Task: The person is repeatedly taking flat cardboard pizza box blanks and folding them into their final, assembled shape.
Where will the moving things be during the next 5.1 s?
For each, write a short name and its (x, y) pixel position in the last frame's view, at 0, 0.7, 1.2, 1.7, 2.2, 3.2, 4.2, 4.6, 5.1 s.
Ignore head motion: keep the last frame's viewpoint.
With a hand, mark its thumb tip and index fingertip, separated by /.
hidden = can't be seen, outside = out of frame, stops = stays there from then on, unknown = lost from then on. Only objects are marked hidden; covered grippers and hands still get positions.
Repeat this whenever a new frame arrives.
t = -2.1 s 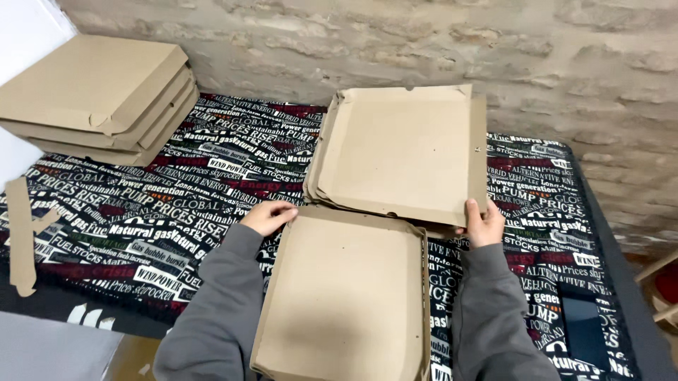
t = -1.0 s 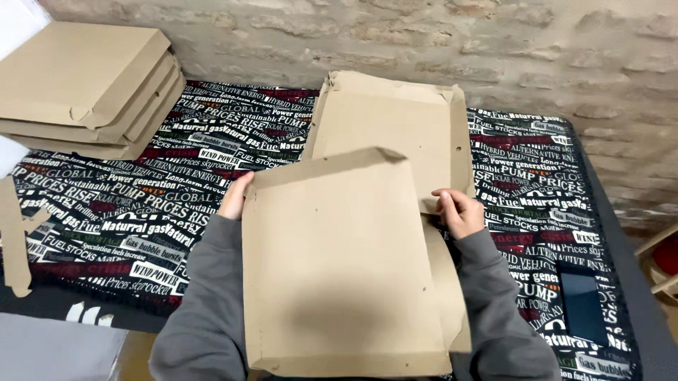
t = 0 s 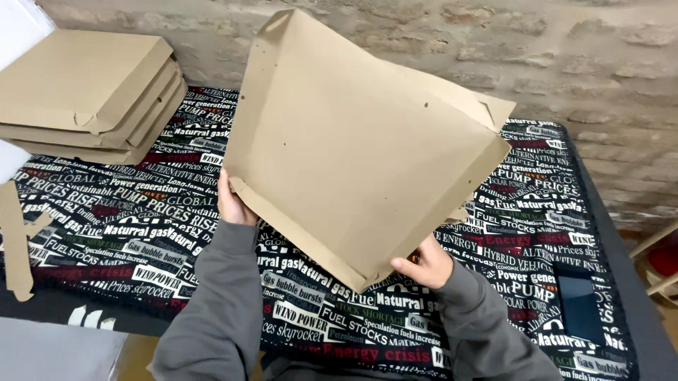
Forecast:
brown cardboard pizza box base: (355, 148) (349, 114) (375, 95) (387, 145) (395, 140) stops
brown cardboard pizza box lid: (78, 77) (78, 77) (78, 77) (78, 77) (78, 77) (67, 53) (337, 226) (364, 264) (359, 263)
left hand: (222, 164)/(237, 155) (272, 173)/(278, 180) (298, 145)/(296, 145) (313, 165)/(306, 158) (273, 155)/(263, 147) (84, 129)/(78, 61) (225, 272)/(234, 266) (273, 354)/(280, 321) (259, 300)/(276, 285)
right hand: (385, 262)/(385, 233) (432, 193)/(433, 172) (445, 186)/(462, 139) (441, 203)/(452, 183) (389, 225)/(388, 209) (378, 235)/(374, 226) (440, 194)/(408, 188) (452, 188)/(435, 180) (453, 190)/(444, 181)

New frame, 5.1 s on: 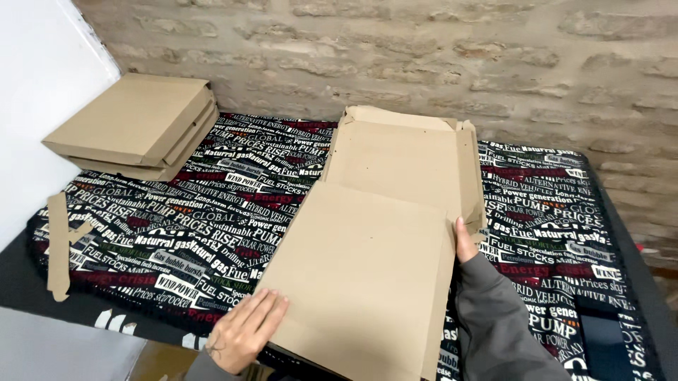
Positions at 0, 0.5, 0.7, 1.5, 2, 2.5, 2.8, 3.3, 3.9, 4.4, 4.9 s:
brown cardboard pizza box lid: (358, 280) (304, 147) (259, 88) (406, 140) (397, 155) (385, 152) (385, 152) (385, 152) (385, 152) hidden hidden
brown cardboard pizza box base: hidden (363, 291) (364, 294) (373, 296) (373, 296) (385, 311) (385, 321) (372, 313) (419, 250) (410, 193) (408, 161)
left hand: (268, 313)/(285, 300) (197, 218)/(199, 198) (209, 182)/(212, 189) (337, 168)/(329, 162) (332, 193)/(319, 185) (315, 245)/(325, 217) (319, 244)/(325, 233) (308, 214)/(319, 226) (322, 231)/(333, 227) (316, 243)/(322, 205) (318, 189)/(329, 167)
right hand: (462, 218)/(454, 209) (447, 242)/(439, 224) (446, 249)/(441, 218) (461, 203)/(470, 200) (467, 211)/(480, 195) (459, 269)/(464, 271) (455, 287)/(464, 277) (449, 327)/(454, 310) (502, 265)/(509, 247) (492, 204)/(496, 189) (478, 180)/(490, 171)

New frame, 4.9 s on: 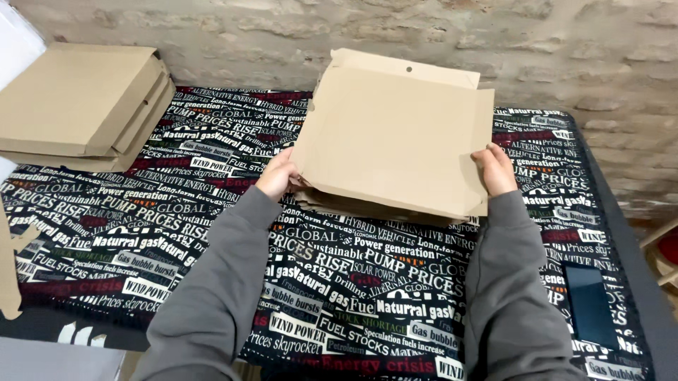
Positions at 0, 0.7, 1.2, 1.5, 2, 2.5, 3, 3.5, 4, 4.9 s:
brown cardboard pizza box base: (394, 135) (388, 145) stops
brown cardboard pizza box lid: (74, 96) (74, 96) (74, 96) (74, 96) (74, 96) (65, 88) (68, 83) (294, 222) (354, 301) (308, 63)
left hand: (298, 174)/(307, 147) (324, 178)/(308, 157) (327, 205)/(311, 166) (326, 205)/(310, 166) (159, 132)/(129, 112) (107, 130)/(83, 104) (71, 123)/(65, 102) (206, 330)/(225, 300) outside/(288, 368) (197, 137)/(211, 137)
right hand: (470, 153)/(482, 141) (457, 168)/(461, 147) (415, 178)/(426, 152) (388, 198)/(398, 168) (390, 198)/(400, 167) (395, 197)/(404, 164) (391, 196)/(400, 165) (397, 199)/(404, 166) (430, 184)/(427, 166) (435, 153)/(431, 137)

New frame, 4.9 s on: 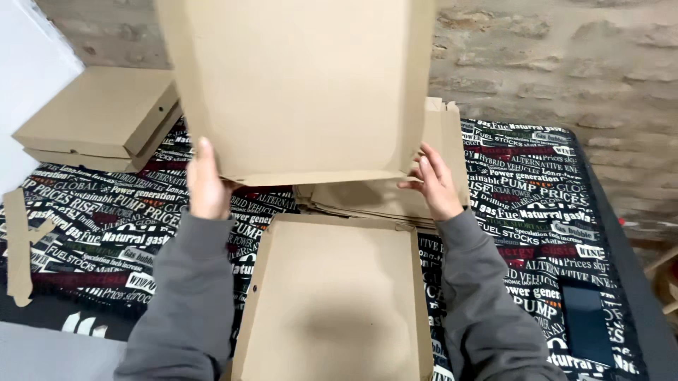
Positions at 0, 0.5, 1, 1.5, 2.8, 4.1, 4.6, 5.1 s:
brown cardboard pizza box lid: (305, 74) (339, 101) (336, 107) (368, 122) (410, 116) stops
brown cardboard pizza box base: (334, 302) (334, 302) (334, 302) (334, 302) (335, 290) (367, 136) (356, 133) (328, 118)
left hand: (200, 136)/(214, 138) (268, 161)/(263, 143) (289, 187)/(273, 140) (304, 162)/(302, 137) (253, 208)/(267, 199) (280, 185)/(281, 168) (275, 181)/(275, 177) (258, 181)/(254, 175)
right hand: (424, 160)/(422, 145) (431, 158)/(430, 141) (425, 175)/(427, 135) (450, 189)/(446, 154) (419, 194)/(418, 194) (437, 167)/(428, 160) (431, 155)/(424, 146) (405, 184)/(403, 151)

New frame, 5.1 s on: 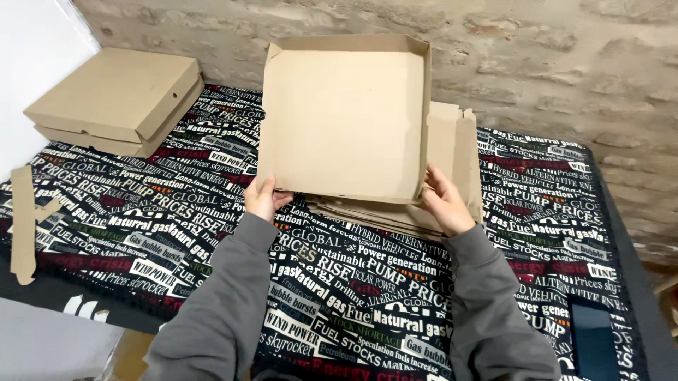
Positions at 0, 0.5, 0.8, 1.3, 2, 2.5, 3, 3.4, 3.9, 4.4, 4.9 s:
brown cardboard pizza box base: (345, 120) (361, 155) (363, 188) (366, 200) (392, 142) (395, 150) (397, 159) stops
brown cardboard pizza box lid: (114, 91) (114, 91) (114, 91) (114, 91) (114, 91) (114, 91) (114, 91) (114, 91) (110, 80) (112, 78) (188, 112)
left hand: (269, 178)/(265, 171) (270, 173)/(269, 166) (273, 182)/(272, 173) (271, 181)/(273, 173) (324, 161)/(311, 153) (315, 162)/(319, 148) (328, 191)/(318, 162) (270, 156)/(263, 135) (142, 126)/(118, 106) (107, 130)/(110, 100) (125, 178)/(133, 165)
right hand: (420, 193)/(420, 159) (466, 172)/(459, 147) (492, 163)/(481, 158) (479, 197)/(465, 179) (452, 192)/(472, 158) (437, 206)/(440, 200) (393, 211)/(404, 182) stops

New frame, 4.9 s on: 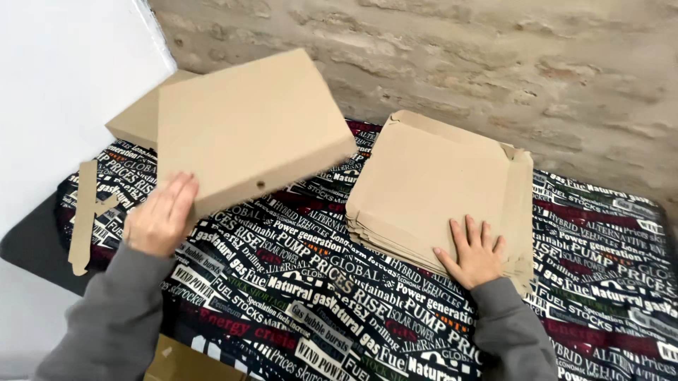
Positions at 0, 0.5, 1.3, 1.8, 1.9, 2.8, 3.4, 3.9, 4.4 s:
brown cardboard pizza box lid: (249, 132) (378, 343) (337, 142) (382, 136) (376, 141) (380, 230) (383, 233) (385, 251) (445, 172)
brown cardboard pizza box base: hidden hidden outside outside outside outside outside outside (367, 363)
left hand: (185, 192)/(194, 181) outside (209, 233)/(209, 224) (311, 198)/(314, 193) (309, 200)/(306, 194) (253, 186)/(263, 170) (265, 208)/(270, 182) (246, 190)/(267, 201) (321, 255)/(320, 237)
right hand: (436, 252)/(453, 220) (433, 252)/(451, 222) (452, 240)/(456, 224) (474, 226)/(471, 209) (465, 236)/(466, 204) (484, 243)/(478, 245) (485, 244)/(481, 250) (498, 243)/(490, 246) (516, 232)/(516, 225)

